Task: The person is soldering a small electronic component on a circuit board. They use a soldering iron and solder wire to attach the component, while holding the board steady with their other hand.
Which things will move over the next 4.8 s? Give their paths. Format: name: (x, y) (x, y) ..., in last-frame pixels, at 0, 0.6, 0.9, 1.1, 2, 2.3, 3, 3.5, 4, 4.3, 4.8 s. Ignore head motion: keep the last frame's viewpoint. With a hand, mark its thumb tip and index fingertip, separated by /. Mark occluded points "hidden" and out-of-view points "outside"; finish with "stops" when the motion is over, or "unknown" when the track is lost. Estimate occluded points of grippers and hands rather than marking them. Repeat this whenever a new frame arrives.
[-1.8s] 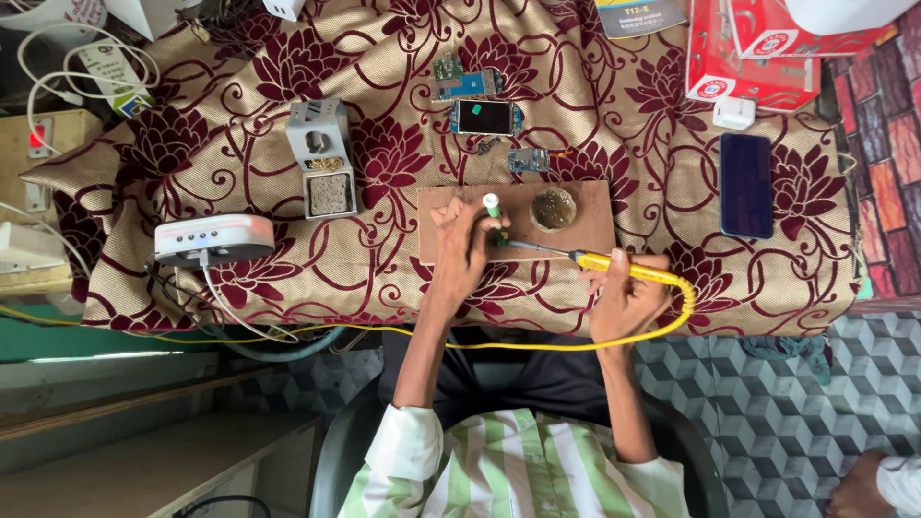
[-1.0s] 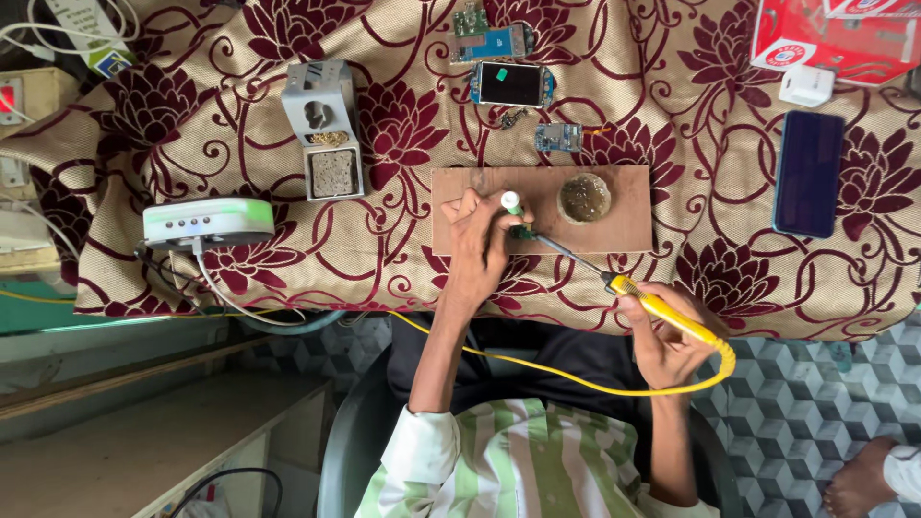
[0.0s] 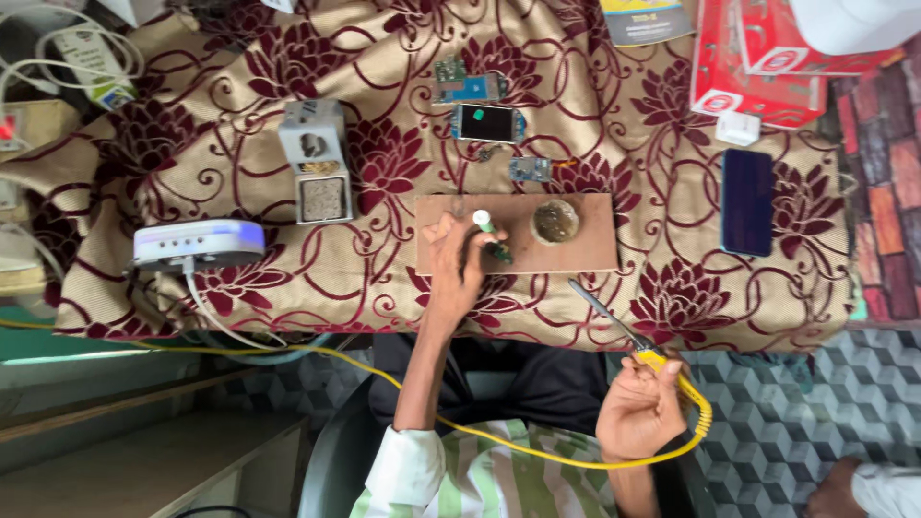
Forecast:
yellow soldering iron: (651, 360) (617, 321) (620, 291) (626, 292) (598, 280) stops
right hand: (677, 366)/(666, 355) (632, 311)/(626, 324) (644, 292)/(639, 295) (645, 308)/(640, 287) (614, 272)/(605, 282) (613, 273)/(603, 281) (613, 273)/(602, 283) (608, 273)/(597, 282) (612, 272)/(600, 282) stops

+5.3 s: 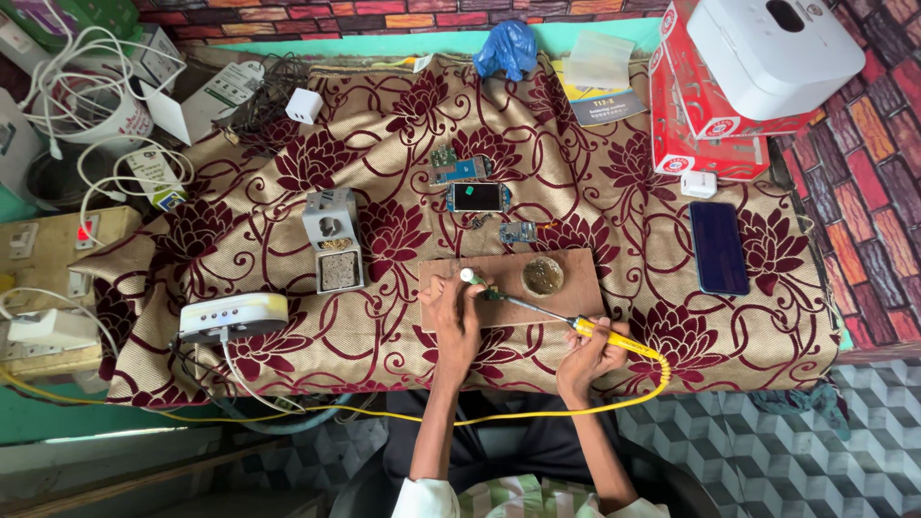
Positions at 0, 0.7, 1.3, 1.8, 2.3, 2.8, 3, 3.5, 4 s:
yellow soldering iron: (587, 327) (588, 326) (580, 328) (587, 328) (644, 392) (672, 423) outside outside outside
green screwdriver with white cap: (475, 281) (477, 281) (472, 283) (475, 285) (481, 284) (468, 278) (461, 275) (482, 265) (445, 263)
left hand: (469, 289)/(478, 279) (474, 288)/(478, 279) (469, 290)/(472, 275) (474, 291)/(479, 286) (473, 294)/(472, 279) (467, 283)/(471, 278) (458, 282)/(460, 274) (481, 276)/(482, 269) (444, 267)/(447, 259)
right hand: (603, 319)/(595, 329) (605, 319)/(596, 330) (596, 322)/(588, 333) (600, 322)/(598, 330) (658, 400)/(649, 384) (679, 437)/(684, 416) outside outside outside

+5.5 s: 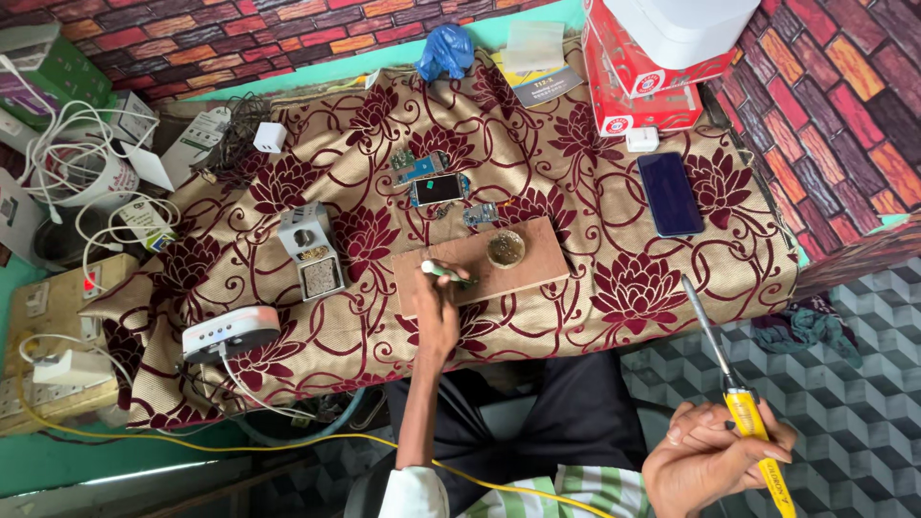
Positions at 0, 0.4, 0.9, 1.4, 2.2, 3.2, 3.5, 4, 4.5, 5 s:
yellow soldering iron: (744, 410) (632, 358) (567, 288) (552, 292) (584, 329) (607, 317) (596, 313) (588, 271) (568, 272) (569, 274)
green screwdriver with white cap: (443, 273) (443, 270) (422, 266) (426, 266) (413, 262) (423, 260) (419, 253) (429, 258) (442, 256) (444, 262)
left hand: (435, 276)/(446, 272) (432, 279)/(442, 268) (419, 270)/(428, 261) (423, 274)/(426, 269) (412, 264)/(416, 262) (418, 261)/(420, 258) (419, 255)/(423, 251) (426, 256)/(429, 255) (436, 259)/(437, 256) (439, 262)/(445, 260)
right hand: (779, 452)/(751, 413) (632, 364)/(643, 348) (562, 294)/(568, 277) (547, 297)/(551, 280) (580, 339)/(586, 324) (631, 319)/(608, 313) (593, 318)/(594, 303) (603, 261)/(585, 270) (579, 261)/(566, 272) (581, 261)/(570, 274)

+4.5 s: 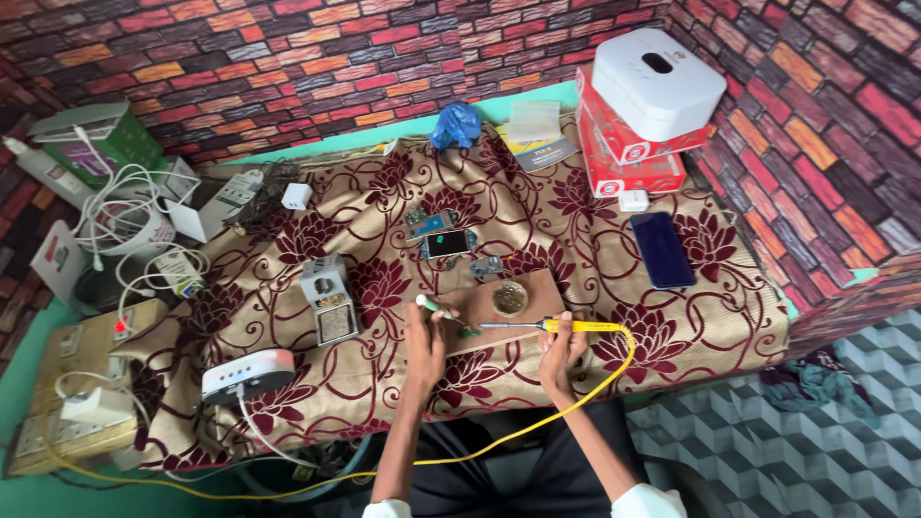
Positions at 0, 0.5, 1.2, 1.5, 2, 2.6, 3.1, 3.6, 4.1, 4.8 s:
yellow soldering iron: (558, 325) (558, 328) (562, 331) (560, 329) (563, 328) (569, 316) (569, 319) (576, 315) (573, 323) (573, 325)
green screwdriver with white cap: (437, 309) (440, 315) (415, 313) (438, 314) (448, 320) (442, 312) (418, 310) (421, 302) (446, 284) (437, 288)
small green circuit board: (468, 331) (468, 331) (468, 331) (468, 331) (468, 331) (466, 321) (468, 312) (464, 316) stops
left hand: (432, 312)/(433, 309) (435, 314)/(441, 313) (411, 311)/(421, 307) (427, 315)/(435, 310) (441, 321)/(445, 318) (443, 322)/(442, 318) (423, 312)/(428, 302) (418, 306)/(426, 302) (444, 290)/(455, 284) (437, 290)/(445, 284)
right hand: (568, 315)/(556, 325) (569, 315)/(559, 327) (571, 314)/(562, 326) (568, 316)/(560, 329) (571, 317)/(562, 328) (582, 310)/(570, 317) (585, 309)/(568, 318) (592, 310)/(574, 317) (590, 312)/(572, 321) (593, 314)/(572, 329)

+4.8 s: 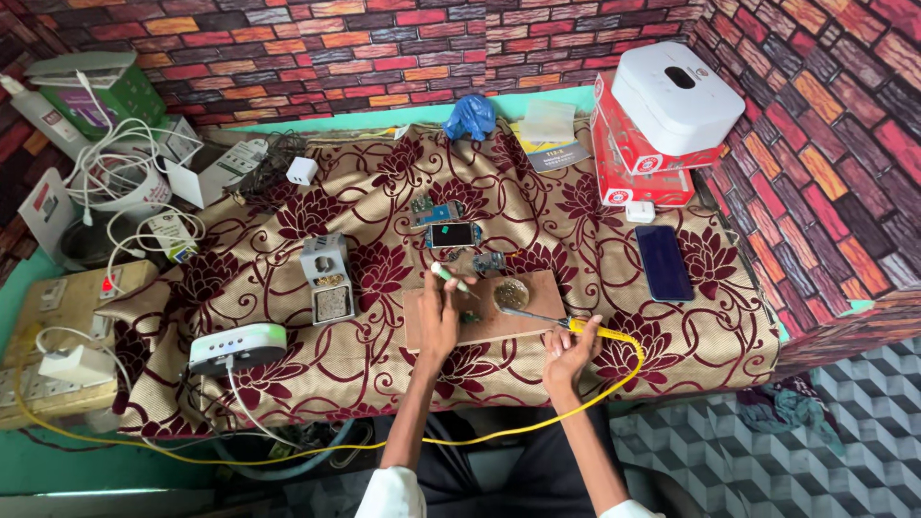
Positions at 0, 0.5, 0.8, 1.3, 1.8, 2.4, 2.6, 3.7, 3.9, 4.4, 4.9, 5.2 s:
yellow soldering iron: (580, 327) (587, 326) (572, 323) (558, 323) (560, 326) (555, 330) (554, 329) (553, 329) (553, 330) (549, 327) (503, 293) (492, 290)
green screwdriver with white cap: (448, 278) (478, 273) (428, 281) (443, 290) (445, 292) (444, 293) (445, 294) (444, 295) (442, 295) (442, 294) (443, 293) (437, 288)
round tin of flux: (511, 295) (533, 291) stops
left hand: (448, 279)/(456, 274) (468, 274)/(478, 268) (423, 278)/(429, 274) (441, 290)/(446, 289) (438, 298)/(445, 292) (440, 294)/(447, 298) (441, 295)/(447, 300) (437, 296)/(441, 304) stops
right hand: (602, 317)/(579, 330) (611, 321)/(585, 329) (597, 315)/(575, 324) (576, 316)/(557, 322) (579, 320)/(560, 326) (574, 320)/(556, 329) (573, 319)/(558, 327) (563, 318)/(556, 330) (565, 317)/(558, 330) (561, 314)/(554, 330) (487, 293)/(502, 301) (474, 297)/(483, 295)

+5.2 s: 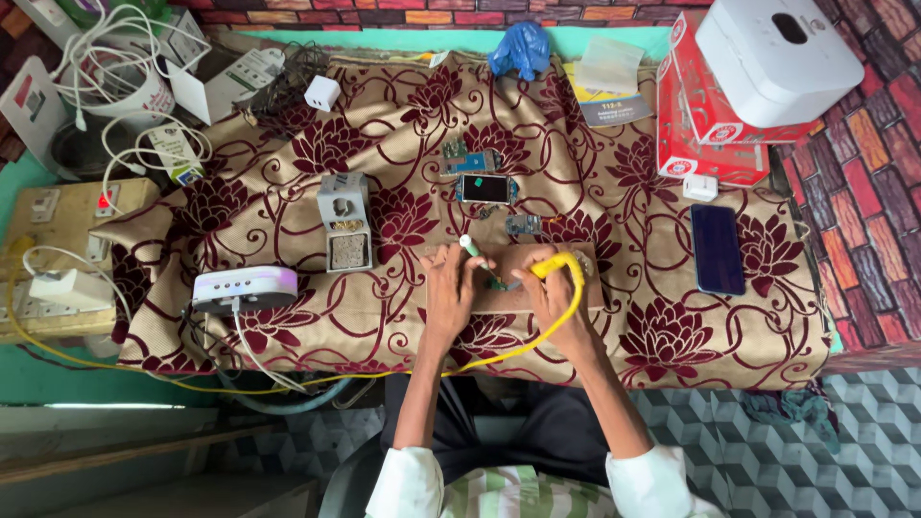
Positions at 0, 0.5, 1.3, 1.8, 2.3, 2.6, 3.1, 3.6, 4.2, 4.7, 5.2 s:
yellow soldering iron: (543, 268) (546, 279) (540, 277) (546, 292) (606, 308) (596, 300) (594, 300) (593, 299) (582, 304) (575, 302) (559, 279)
right hand: (521, 273)/(530, 271) (525, 292)/(532, 276) (530, 293)/(535, 279) (540, 300)/(538, 283) (626, 304)/(612, 303) (613, 293)/(599, 298) (613, 294)/(596, 299) (612, 292)/(594, 294) (602, 295)/(588, 299) (587, 291)/(575, 297) (552, 270)/(552, 278)

